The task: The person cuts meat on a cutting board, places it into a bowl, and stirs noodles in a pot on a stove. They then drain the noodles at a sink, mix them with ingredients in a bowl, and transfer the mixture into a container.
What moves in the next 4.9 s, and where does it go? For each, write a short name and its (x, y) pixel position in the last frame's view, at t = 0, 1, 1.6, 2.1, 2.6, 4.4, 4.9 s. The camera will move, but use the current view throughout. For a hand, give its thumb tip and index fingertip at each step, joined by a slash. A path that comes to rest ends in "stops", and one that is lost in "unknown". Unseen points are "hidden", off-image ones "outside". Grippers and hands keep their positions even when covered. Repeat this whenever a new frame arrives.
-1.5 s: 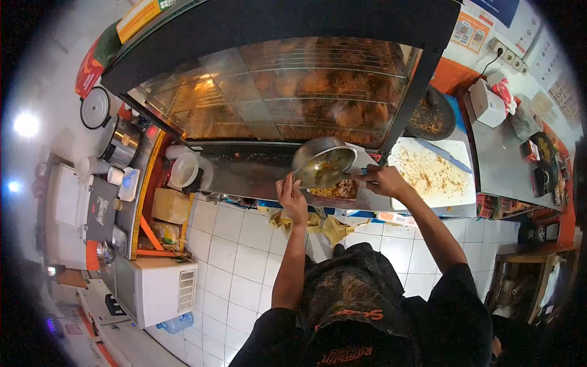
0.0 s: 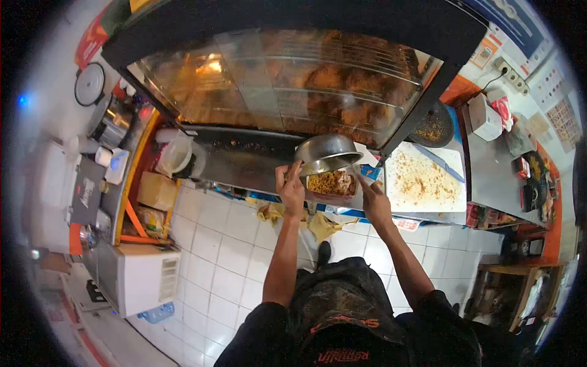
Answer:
steel mixing bowl: (327, 154) (209, 255) (181, 331) (158, 355) (120, 336) hidden hidden
metal serving spoon: (356, 172) (316, 186) (186, 327) (152, 348) (118, 333) hidden hidden
left hand: (297, 170)/(302, 161) (210, 278)/(201, 273) (192, 344)/(188, 342) (166, 365)/(166, 364) (124, 349)/(123, 347) (85, 281)/(86, 280) (81, 267)/(83, 267)
right hand: (365, 193)/(359, 173) (319, 213)/(319, 201) (180, 330)/(179, 322) (163, 352)/(166, 349) (130, 338)/(128, 334) (87, 254)/(88, 252) (85, 241)/(87, 236)

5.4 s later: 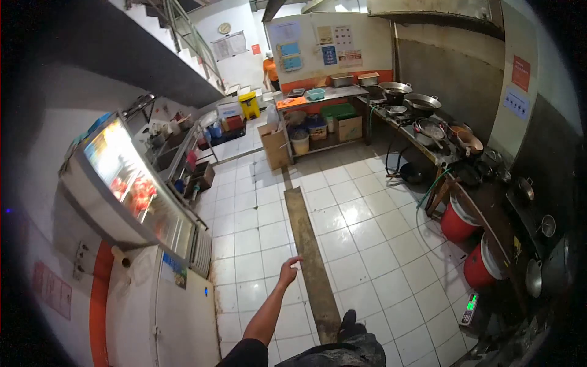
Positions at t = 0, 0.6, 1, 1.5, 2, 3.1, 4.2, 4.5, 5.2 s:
left hand: (300, 266)/(308, 255) (298, 278)/(297, 280) (321, 171)/(323, 173) (328, 194)/(325, 196) (310, 163)/(311, 165) (287, 100)/(286, 98) (281, 91)/(284, 93) (282, 101)/(280, 101) (288, 100)/(289, 101)
right hand: (394, 365)/(394, 363) (393, 246)/(389, 243) (382, 285)/(382, 284) (397, 183)/(397, 184) (400, 156)/(401, 156) (298, 105)/(300, 107) (304, 101)/(305, 104) (304, 105)/(305, 108) (302, 101)/(302, 104)

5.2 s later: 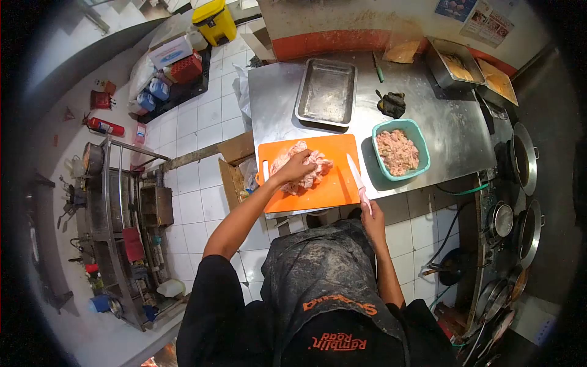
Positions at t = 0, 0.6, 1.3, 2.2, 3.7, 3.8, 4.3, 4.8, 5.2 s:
pile of raw chicken pieces: (301, 169) (287, 163) (287, 163) (298, 165) (289, 166) (289, 166) (289, 166) (290, 162) (293, 168)
strip of raw chicken: hidden (319, 173) (325, 165) hidden (335, 175) (335, 174) (334, 167) stops
left hand: (315, 165)/(314, 151) (315, 181)/(310, 166) (315, 167)/(311, 165) (310, 161)/(308, 153) (328, 190)/(327, 178) (330, 181)/(327, 176) (338, 173)/(326, 171) (320, 162)/(316, 160) (298, 156)/(297, 147)

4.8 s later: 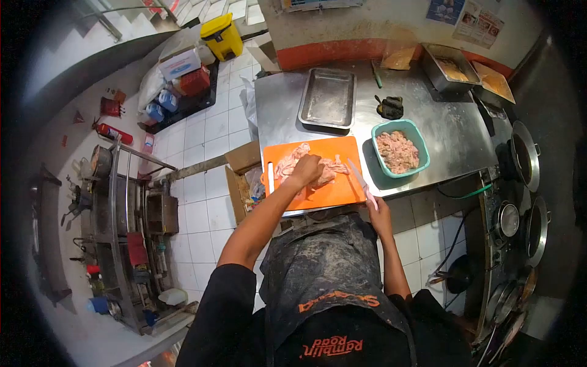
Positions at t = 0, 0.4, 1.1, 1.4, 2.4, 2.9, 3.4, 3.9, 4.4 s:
pile of raw chicken pieces: (293, 164) (297, 169) (304, 173) (302, 172) (298, 167) (298, 166) (298, 166) (302, 169) (303, 168)
left hand: (323, 163)/(319, 162) (301, 157)/(300, 149) (298, 161)/(293, 160) (294, 162)/(287, 164) (330, 171)/(328, 164) (323, 164)/(321, 158) (321, 159)/(319, 160) (313, 167)/(312, 164) (301, 166)/(305, 165)

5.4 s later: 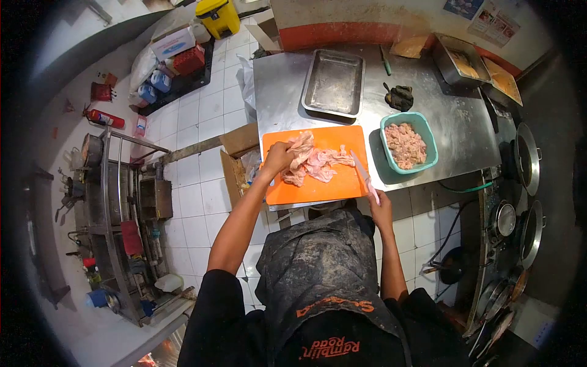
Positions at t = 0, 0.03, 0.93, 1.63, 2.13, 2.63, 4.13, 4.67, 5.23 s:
pink kitchen knife: (366, 178) (366, 178) (366, 178) (370, 176) (366, 179) (374, 184) (368, 199) (362, 193) (361, 190)
strip of raw chicken: (343, 159) (343, 159) (343, 159) (343, 159) (343, 159) (342, 158) (341, 182) (353, 179) (353, 179)
left hand: (295, 151)/(294, 148) (296, 152)/(294, 149) (291, 165)/(287, 152) (298, 149)/(293, 147) (320, 157)/(316, 140) (318, 168)/(325, 155) (323, 191)/(318, 187) (357, 180)/(356, 175) (355, 181)/(354, 178)
right hand: (370, 190)/(371, 188) (370, 190)/(371, 188) (371, 191)/(371, 189) (374, 189)/(375, 186) (372, 192)/(373, 191) (380, 196)/(380, 196) (371, 206)/(370, 201) (367, 211)/(367, 197) (365, 205)/(365, 191)

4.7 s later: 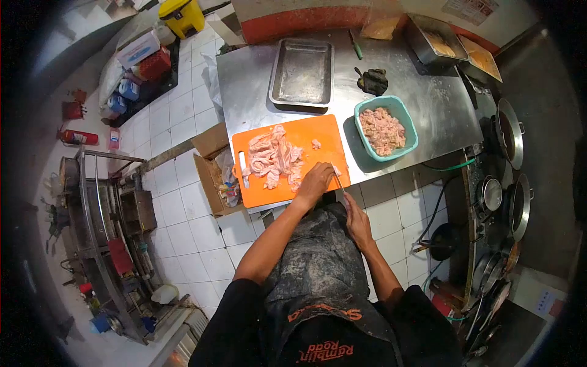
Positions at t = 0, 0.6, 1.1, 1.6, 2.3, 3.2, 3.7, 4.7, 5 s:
pink kitchen knife: (341, 187) (339, 183) (342, 186) (340, 183) (339, 189) (319, 170) (330, 198) (317, 195) (315, 187)
left hand: (334, 174)/(334, 168) (332, 175)/(331, 172) (334, 175)/(335, 169) (334, 175)/(335, 171) (322, 182)/(321, 176) (319, 181)/(319, 175) (320, 181)/(319, 175) (311, 183)/(311, 178) (311, 184)/(311, 179)
right hand: (348, 205)/(347, 191) (346, 199)/(344, 184) (347, 200)/(347, 185) (343, 201)/(344, 186) (344, 211)/(346, 195) (326, 193)/(326, 177) (335, 218)/(337, 204) (320, 212)/(321, 197) (319, 206)/(321, 191)

